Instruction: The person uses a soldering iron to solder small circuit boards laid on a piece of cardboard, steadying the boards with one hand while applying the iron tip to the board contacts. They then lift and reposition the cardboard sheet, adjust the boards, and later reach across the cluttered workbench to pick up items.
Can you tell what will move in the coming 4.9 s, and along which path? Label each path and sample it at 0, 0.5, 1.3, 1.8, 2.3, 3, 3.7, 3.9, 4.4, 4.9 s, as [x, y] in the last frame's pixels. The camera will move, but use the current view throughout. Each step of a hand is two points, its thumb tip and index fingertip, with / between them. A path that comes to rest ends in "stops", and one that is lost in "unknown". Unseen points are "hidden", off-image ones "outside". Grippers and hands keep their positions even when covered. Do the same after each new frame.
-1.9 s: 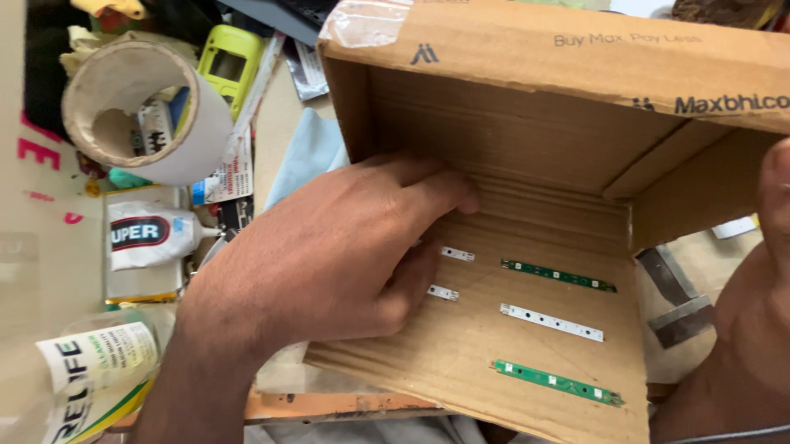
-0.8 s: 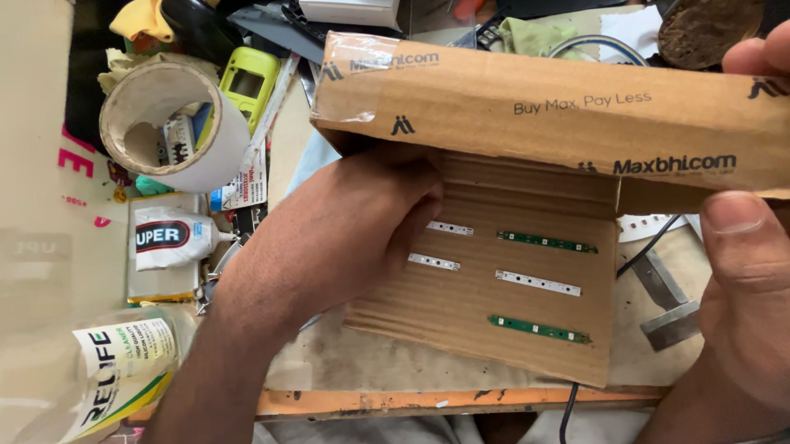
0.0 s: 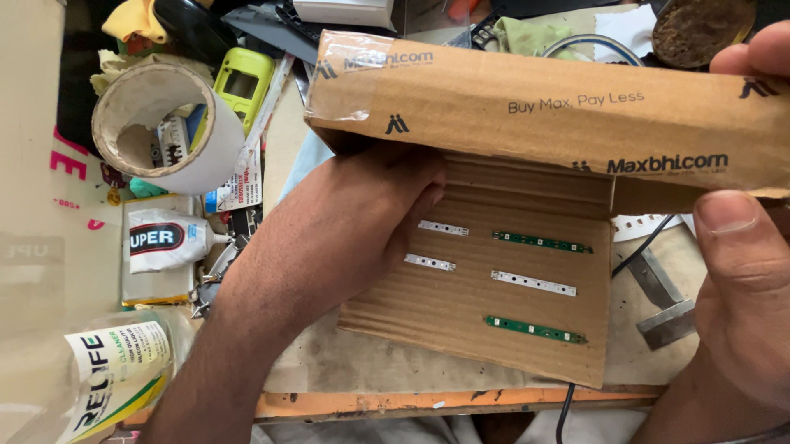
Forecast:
brown cardboard box: [516, 170] [520, 171] [524, 176] [523, 192] [576, 310] [579, 367] [531, 344] [520, 378] [522, 427] [537, 404]
black soldering iron: hidden hidden hidden hidden outside outside [747, 369] [742, 419] outside outside
left hand: [431, 203]/[432, 183] [431, 204]/[435, 178] [407, 226]/[458, 168] [460, 273]/[484, 200] [433, 403]/[415, 350] [520, 439]/[497, 408] [506, 436]/[486, 392] outside/[480, 422] outside outside/[486, 441]
right hand: [702, 217]/[763, 108] [702, 215]/[764, 103] [707, 221]/[765, 108] [728, 250]/[789, 125] outside outside outside/[638, 329] outside/[623, 366] outside outside/[627, 429]

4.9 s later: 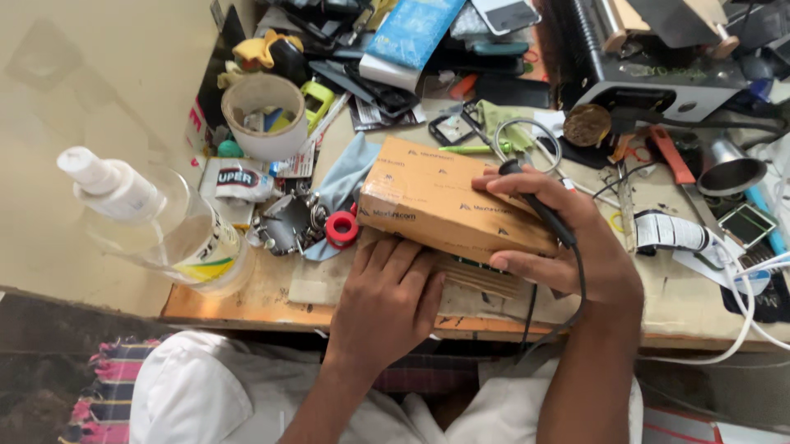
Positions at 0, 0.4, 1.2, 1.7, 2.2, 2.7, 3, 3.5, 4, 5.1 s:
brown cardboard box: [459, 207] [455, 210] [455, 213] [456, 208] [465, 189] stops
black soldering iron: [536, 201] [538, 204] [538, 205] [561, 200] [621, 160] stops
left hand: [440, 278]/[431, 255] [440, 282]/[431, 259] [438, 283]/[429, 260] [437, 277]/[428, 260] [438, 274]/[430, 258] [442, 275]/[443, 234] [455, 278]/[455, 234] [459, 283]/[462, 253] [459, 283]/[461, 259] [491, 285]/[473, 227]
right hand: [490, 264]/[492, 191] [492, 266]/[493, 193] [491, 267]/[493, 195] [495, 240]/[515, 174] [540, 160]/[588, 139] [547, 178]/[589, 146] [552, 171]/[589, 140] [556, 171]/[590, 143] [568, 166]/[596, 147] [569, 167]/[596, 146]

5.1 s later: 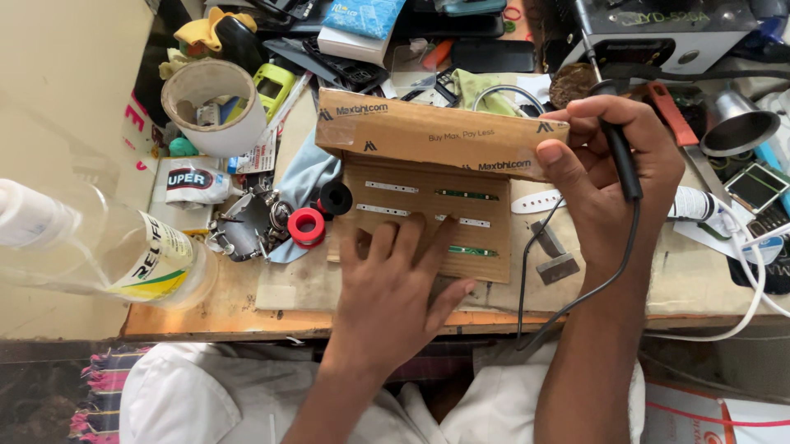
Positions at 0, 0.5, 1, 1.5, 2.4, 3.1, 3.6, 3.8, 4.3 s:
black soldering iron: [615, 133] [611, 129] [610, 127] [608, 126] stops
left hand: [468, 284]/[445, 220] [479, 270]/[447, 214] [495, 260]/[463, 199] [441, 229]/[395, 192] [434, 225]/[394, 183] stops
right hand: [546, 144]/[578, 115] [539, 139]/[572, 110] [537, 135]/[573, 105] [538, 134]/[574, 105] [530, 131]/[567, 104] stops

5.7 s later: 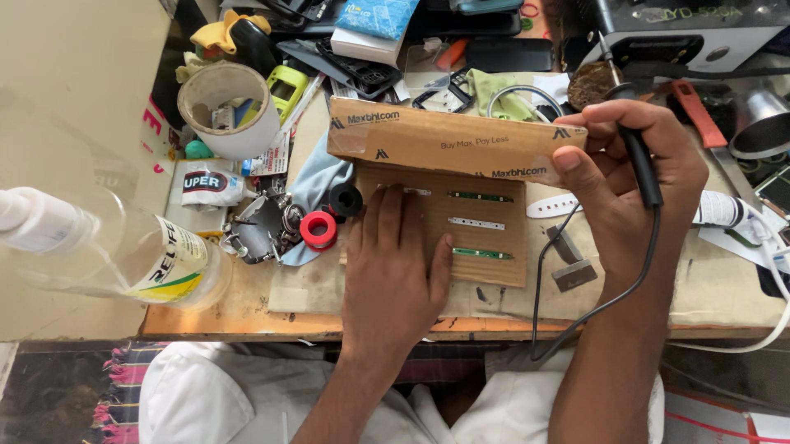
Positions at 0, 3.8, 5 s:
brown cardboard box: [447, 176] [387, 114] [397, 112]
black soldering iron: [633, 139] hidden [555, 75]
left hand: [445, 237]/[409, 197] [407, 186]/[408, 178] [420, 276]/[443, 201]
right hand: [557, 146]/[593, 111] [520, 85]/[516, 90] [526, 71]/[526, 79]

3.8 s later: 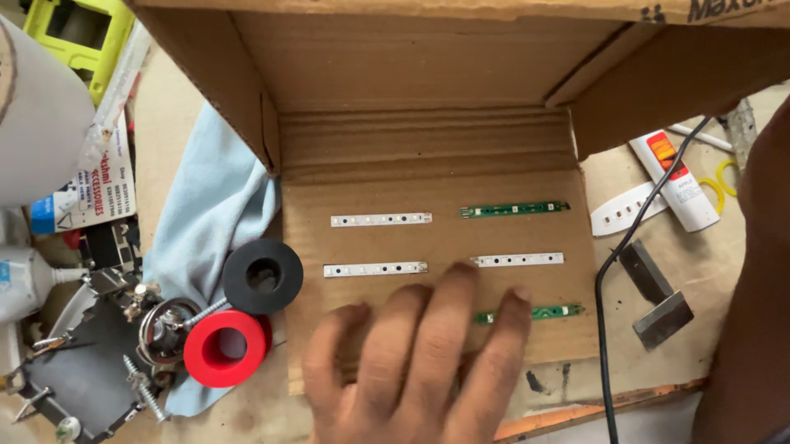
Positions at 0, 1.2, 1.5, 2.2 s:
brown cardboard box: [432, 148] [489, 167] [519, 205] outside
left hand: [500, 311]/[502, 294] outside/[585, 337] [523, 439]/[574, 374] outside
right hand: outside/[721, 68] outside outside outside

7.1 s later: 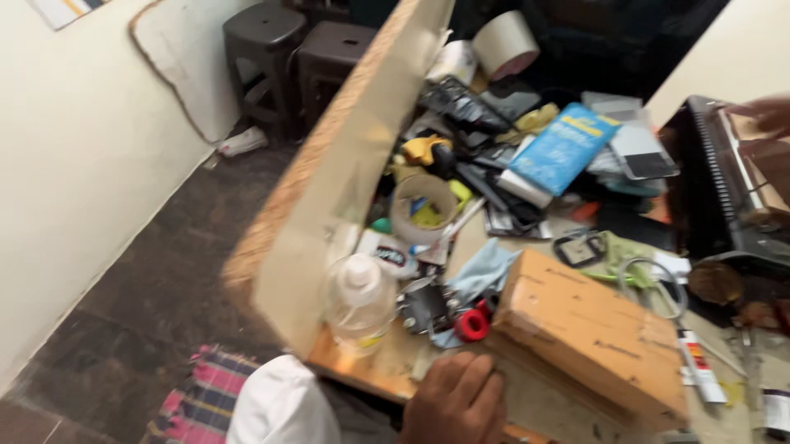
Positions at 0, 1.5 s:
left hand: [493, 401]/[490, 378] [460, 361]/[462, 355]

